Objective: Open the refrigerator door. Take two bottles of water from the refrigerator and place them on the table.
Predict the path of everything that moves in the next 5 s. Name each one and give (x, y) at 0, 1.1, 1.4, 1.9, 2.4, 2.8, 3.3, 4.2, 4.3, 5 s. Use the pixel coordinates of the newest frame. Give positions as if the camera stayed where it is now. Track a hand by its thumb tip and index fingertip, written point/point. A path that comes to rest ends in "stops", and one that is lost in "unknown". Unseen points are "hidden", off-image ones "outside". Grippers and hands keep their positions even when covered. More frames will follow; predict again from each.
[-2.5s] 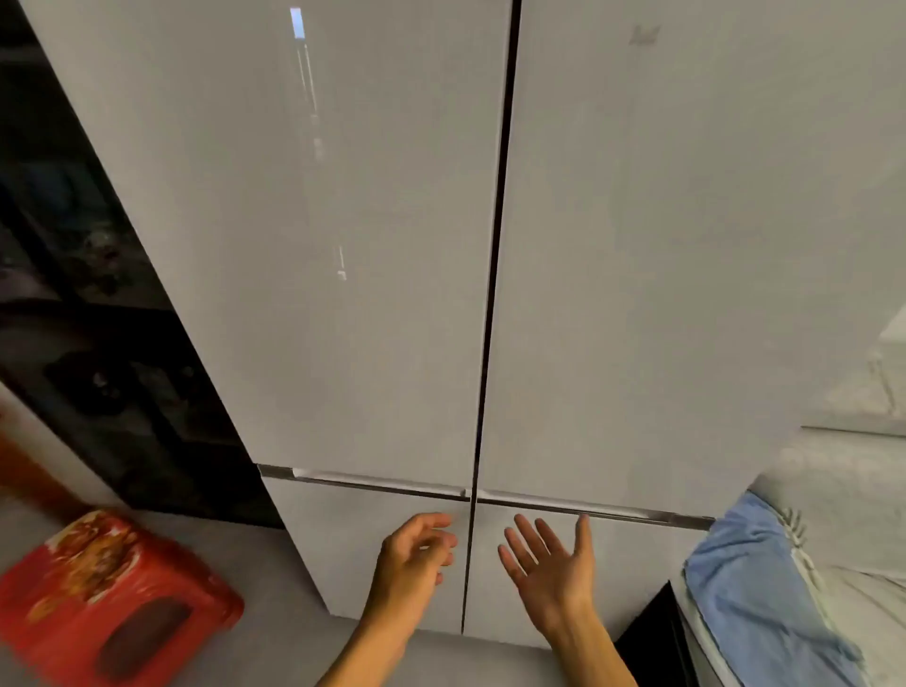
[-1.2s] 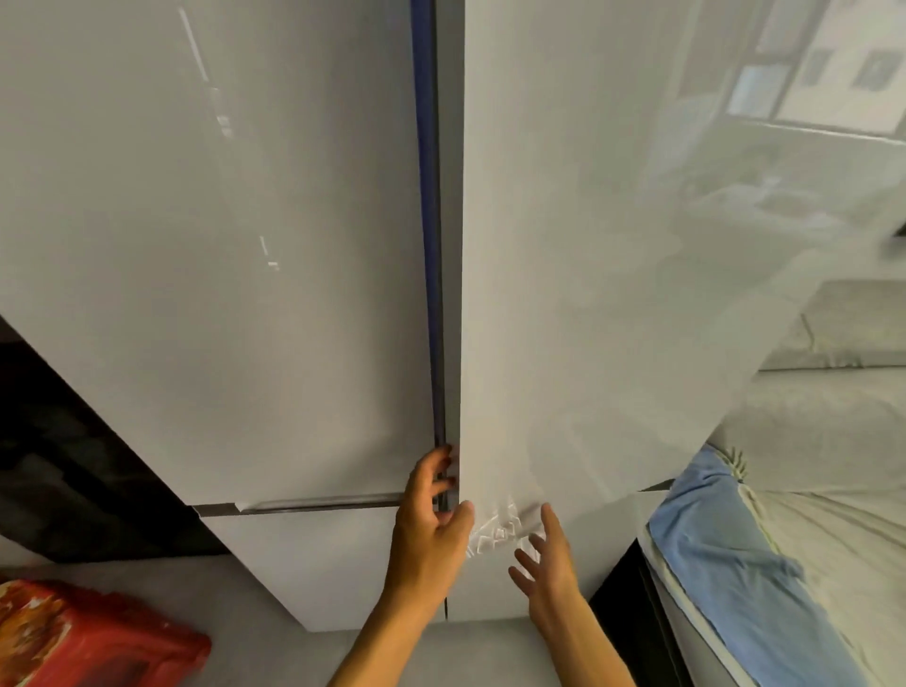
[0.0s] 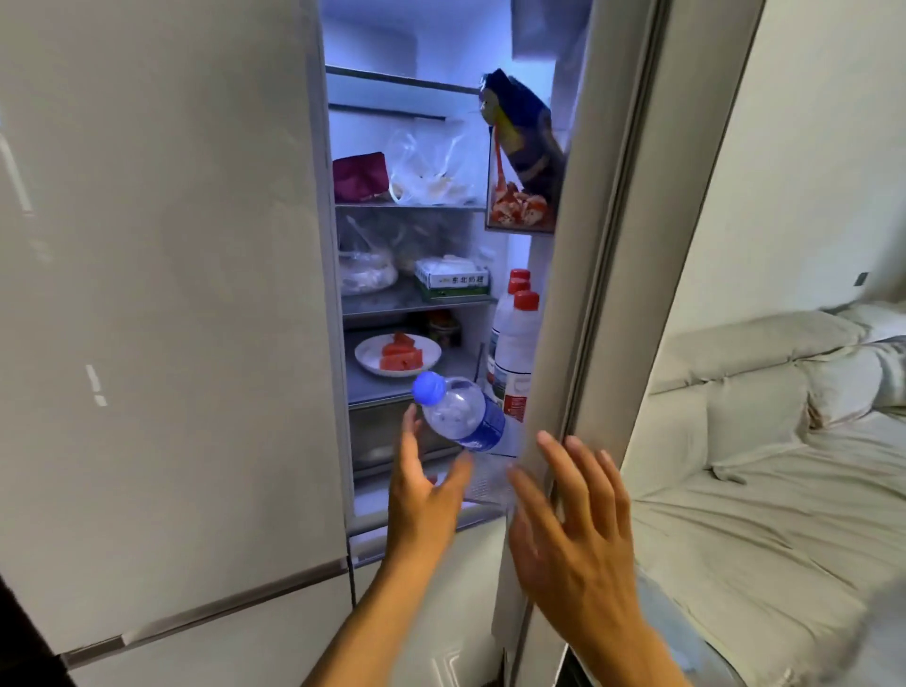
white refrigerator door: (609, 312) (711, 328) (710, 325) (700, 295) (704, 302) (525, 461) (525, 461) (525, 461) (525, 461) hidden
white refrigerator door: (170, 312) (170, 312) (170, 312) (170, 312) (170, 312) (170, 312) (170, 392) (168, 377) (154, 385) outside
blue-capped water bottle: (467, 414) (761, 381) (761, 381) (761, 381) (761, 381) hidden hidden hidden hidden hidden
left hand: (471, 457)/(429, 409) (665, 442)/(655, 410) (638, 469)/(637, 422) (656, 487)/(642, 416) (561, 494)/(542, 431) (378, 529)/(351, 477) (259, 640)/(225, 599) outside/(175, 632) outside/(134, 637) outside
right hand: (536, 502)/(532, 452) (739, 457)/(791, 411) (733, 449)/(799, 407) (766, 411)/(820, 382) (739, 423)/(772, 401) (489, 487)/(481, 493) (343, 526)/(313, 549) (345, 584)/(350, 577) (331, 551)/(324, 535) outside

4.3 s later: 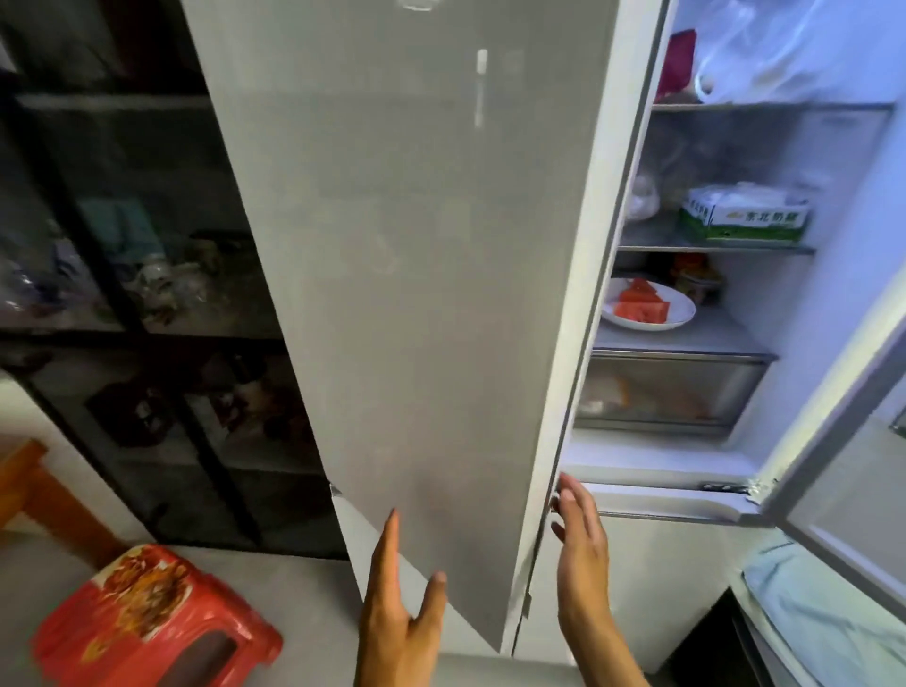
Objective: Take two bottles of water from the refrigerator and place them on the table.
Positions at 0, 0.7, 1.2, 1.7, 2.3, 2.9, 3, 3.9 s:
white refrigerator door: (425, 290) (240, 292) (60, 267) (77, 224) (120, 220) stops
green-capped water bottle: hidden (200, 408) (200, 408) (200, 408) (200, 408) (43, 389) (53, 390) outside
green-capped water bottle: hidden hidden (297, 312) (297, 312) (241, 322) (159, 362) (167, 364) outside
left hand: (442, 572)/(406, 508) (246, 673)/(125, 628) outside outside (44, 478)/outside outside (7, 424)/outside unknown
right hand: (563, 498)/(556, 478) (324, 639)/(316, 599) outside outside (30, 346)/(77, 271) outside/(43, 299) outside/(47, 310) unknown

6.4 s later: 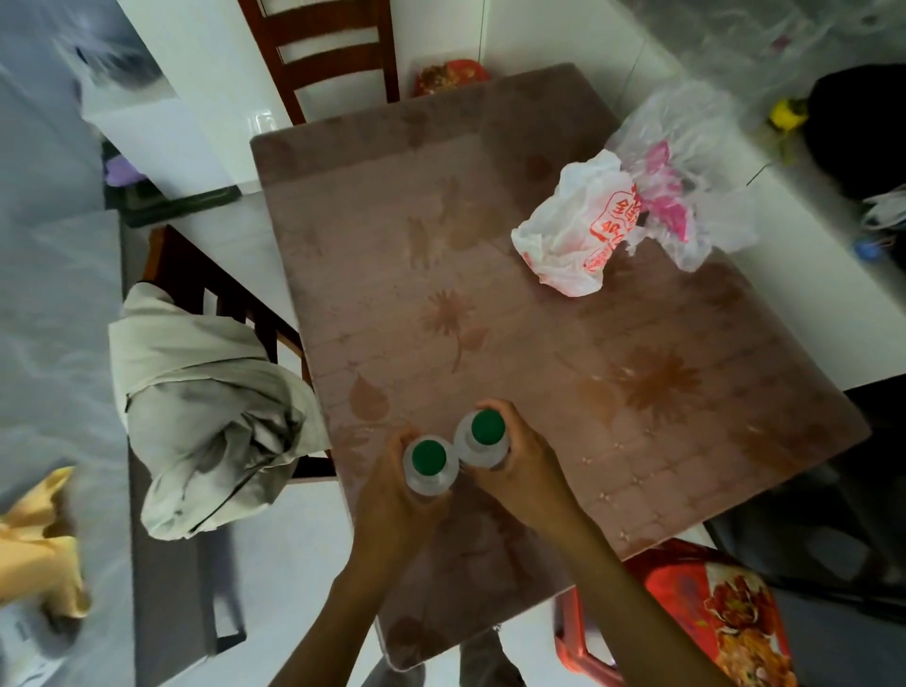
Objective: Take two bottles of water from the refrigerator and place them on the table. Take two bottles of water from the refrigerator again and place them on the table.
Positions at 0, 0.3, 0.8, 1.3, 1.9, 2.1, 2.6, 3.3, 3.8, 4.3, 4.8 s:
left hand: (453, 470)/(422, 436) (463, 483)/(424, 434) (517, 602)/(481, 561) outside unknown
right hand: (460, 467)/(476, 415) (462, 472)/(485, 398) (544, 529)/(625, 470) unknown

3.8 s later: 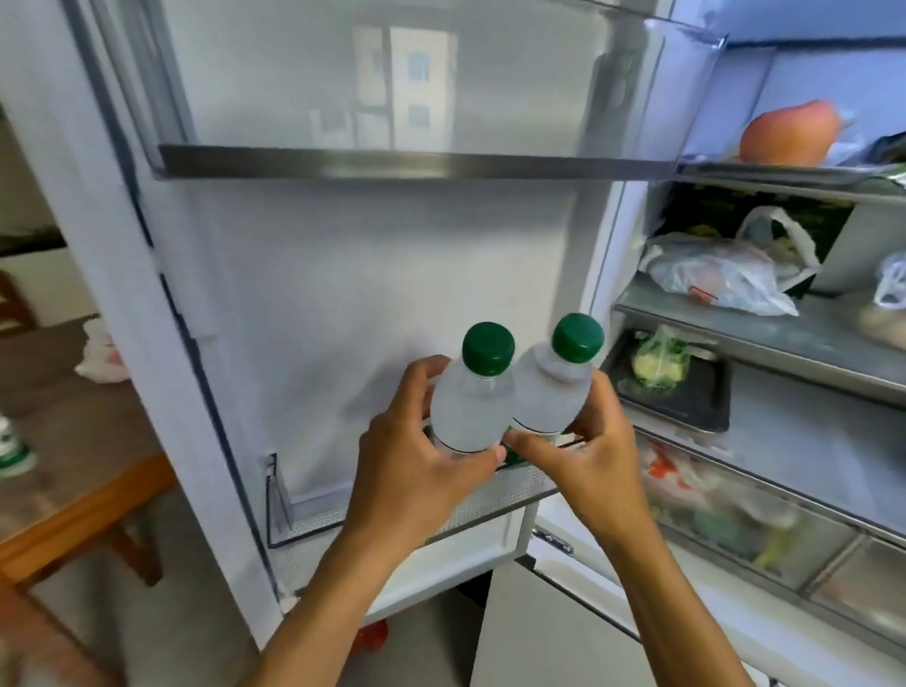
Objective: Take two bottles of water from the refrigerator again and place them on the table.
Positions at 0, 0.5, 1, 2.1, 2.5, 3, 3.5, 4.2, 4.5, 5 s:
green-capped water bottle: (473, 397) (212, 467) outside outside outside (42, 408) (46, 417) stops
green-capped water bottle: (549, 387) (220, 544) outside outside (34, 398) (74, 392) (73, 394) stops
left hand: (517, 452)/(462, 359) outside/(112, 455) outside outside (4, 402)/outside (35, 390)/(22, 381) (45, 391)/(23, 388) (35, 403)/(22, 397) (19, 424)/(19, 415) (49, 557)/(88, 500)

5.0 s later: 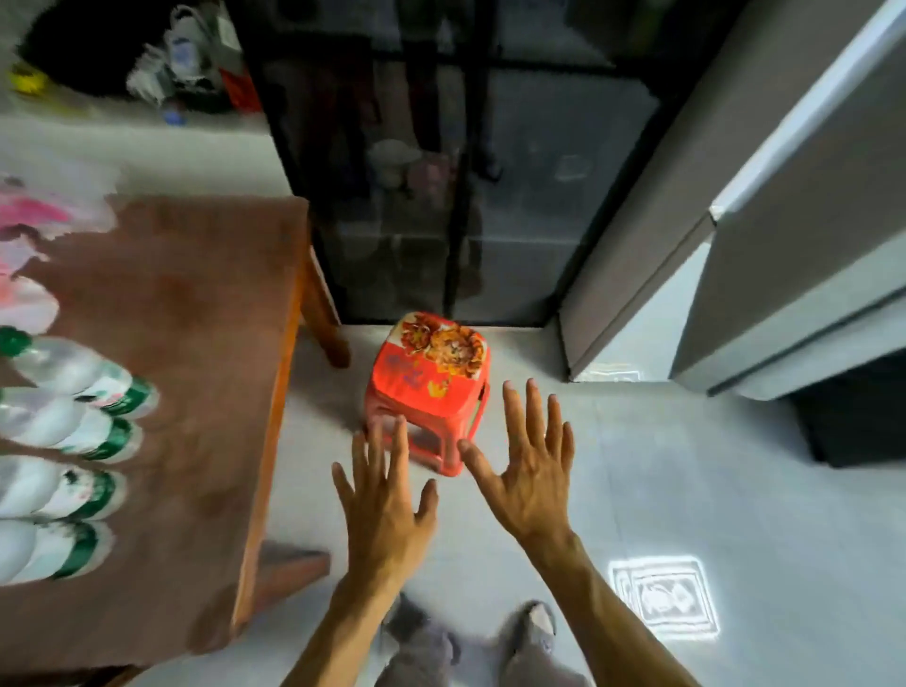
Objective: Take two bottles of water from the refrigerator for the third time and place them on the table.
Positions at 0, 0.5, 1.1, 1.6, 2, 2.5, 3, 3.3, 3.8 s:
left hand: (436, 484)/(398, 421) (819, 593)/(804, 515) outside outside outside outside outside outside outside
right hand: (466, 440)/(511, 385) (889, 591)/outside outside outside outside outside outside outside outside

